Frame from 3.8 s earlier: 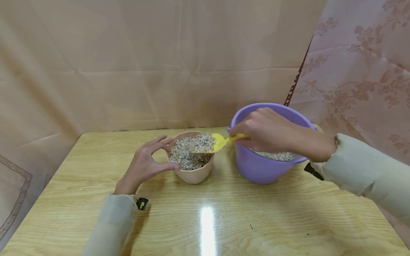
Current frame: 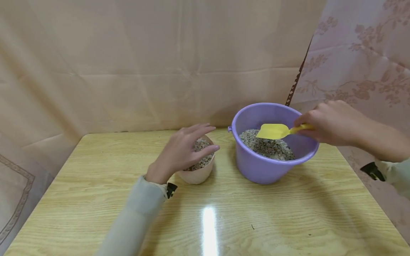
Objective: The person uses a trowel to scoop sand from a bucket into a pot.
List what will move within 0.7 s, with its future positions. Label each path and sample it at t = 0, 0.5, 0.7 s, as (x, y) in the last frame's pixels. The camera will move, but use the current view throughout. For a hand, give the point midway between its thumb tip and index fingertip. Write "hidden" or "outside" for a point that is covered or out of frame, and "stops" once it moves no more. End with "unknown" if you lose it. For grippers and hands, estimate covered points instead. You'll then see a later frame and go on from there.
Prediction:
yellow plastic trowel: (284, 131) (294, 134) (297, 137)
left hand: (217, 139) (237, 140) (240, 141)
right hand: (296, 134) (306, 136) (308, 138)

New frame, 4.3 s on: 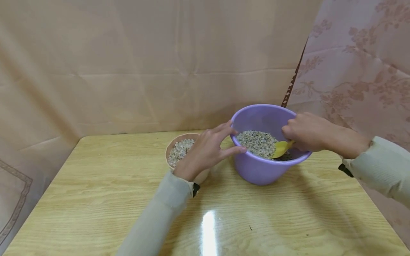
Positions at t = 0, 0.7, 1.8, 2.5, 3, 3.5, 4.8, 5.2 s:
yellow plastic trowel: (284, 146) (282, 147) (272, 145) (269, 145) (268, 144) (267, 144) (264, 140) (264, 139)
right hand: (291, 147) (289, 149) (278, 147) (275, 146) (274, 146) (273, 145) (274, 140) (275, 140)

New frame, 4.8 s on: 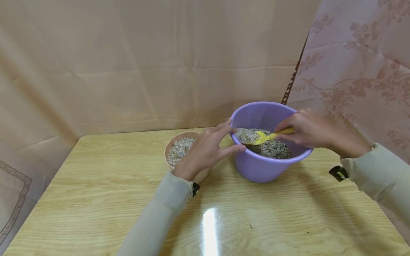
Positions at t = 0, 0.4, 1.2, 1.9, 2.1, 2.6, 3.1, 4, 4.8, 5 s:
yellow plastic trowel: (265, 138) (265, 137) (267, 136) (268, 134) (269, 133) (271, 131) (273, 127) (275, 123) stops
left hand: (241, 142) (242, 142) (241, 143) (242, 142) (242, 141) (242, 140) (242, 140) (233, 137) (204, 143) (197, 144)
right hand: (275, 138) (276, 138) (279, 136) (281, 135) (281, 135) (286, 132) (287, 130) (291, 126) (294, 125) (296, 125)

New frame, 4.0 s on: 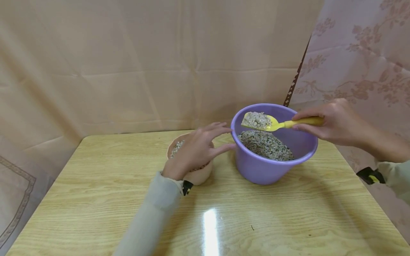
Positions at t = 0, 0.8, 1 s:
left hand: (235, 139) (207, 144) (199, 145)

